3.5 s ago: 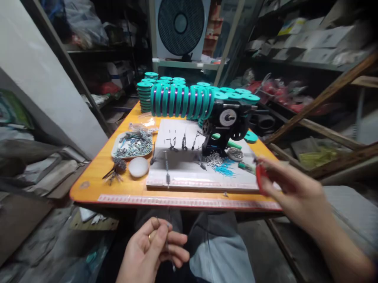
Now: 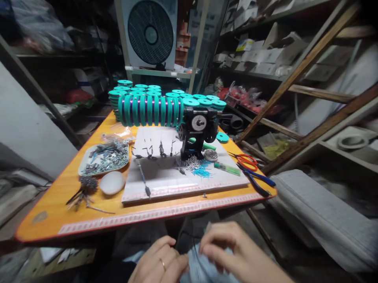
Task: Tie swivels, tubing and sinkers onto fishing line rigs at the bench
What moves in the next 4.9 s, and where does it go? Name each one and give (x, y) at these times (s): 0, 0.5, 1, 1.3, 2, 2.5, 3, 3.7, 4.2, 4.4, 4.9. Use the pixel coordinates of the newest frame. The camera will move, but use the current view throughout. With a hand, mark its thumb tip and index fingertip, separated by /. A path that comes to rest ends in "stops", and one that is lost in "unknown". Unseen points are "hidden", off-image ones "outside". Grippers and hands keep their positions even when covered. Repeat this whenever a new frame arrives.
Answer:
right hand: (199, 242)/(201, 255) (208, 191)/(202, 186) (198, 208)/(193, 199) (197, 216)/(191, 216) (165, 240)/(164, 236) (167, 237)/(162, 238) (176, 238)/(165, 230) (165, 234)/(164, 234) (168, 232)/(167, 232) (167, 231)/(165, 234) (167, 233)/(166, 237)

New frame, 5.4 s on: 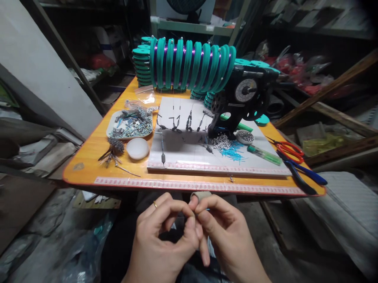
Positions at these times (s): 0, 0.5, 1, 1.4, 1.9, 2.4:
small blue tubing piece: (196, 215) (196, 216) (196, 215) (192, 211) (187, 206) (189, 210)
left hand: (187, 217)/(194, 222) (185, 218)/(193, 222) (185, 218)/(191, 222) (185, 216)/(196, 204) (176, 209)/(185, 212) (179, 209)/(187, 216)
right hand: (196, 211)/(193, 214) (195, 212)/(197, 217) (193, 213)/(191, 216) (194, 210)/(192, 217) (191, 208)/(188, 211) (187, 214)/(193, 221)

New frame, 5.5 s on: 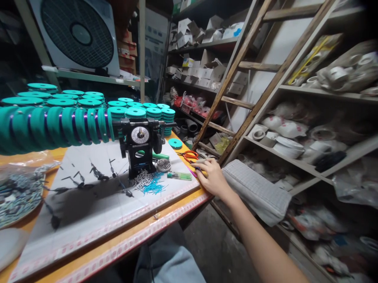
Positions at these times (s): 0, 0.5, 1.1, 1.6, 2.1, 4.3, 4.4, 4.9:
pink-handled needle tool: hidden (204, 188) (160, 244) (135, 255) (130, 261) (172, 183) stops
right hand: (194, 171)/(193, 166) (200, 189)/(198, 183) (149, 249)/(144, 254) (103, 279)/(109, 269) outside/(100, 280) (173, 191)/(170, 184) (152, 218)/(146, 207) outside

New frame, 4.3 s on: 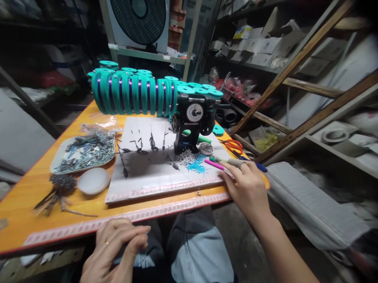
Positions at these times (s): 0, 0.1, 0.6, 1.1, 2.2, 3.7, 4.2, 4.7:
small blue tubing piece: hidden hidden (146, 233) (152, 238) (163, 232) (162, 242) (146, 217) hidden
left hand: (146, 233)/(148, 235) (145, 232)/(148, 236) (141, 237)/(153, 226) (138, 240)/(146, 244) (152, 235)/(156, 237) (153, 239)/(158, 241) (134, 221)/(141, 224) (145, 192)/(150, 194)
right hand: (222, 174)/(217, 167) (203, 192)/(196, 181) (155, 231)/(147, 231) (158, 232)/(156, 236) (208, 144)/(208, 146) (162, 249)/(163, 227) (164, 200)/(160, 204) (187, 191)/(183, 179)

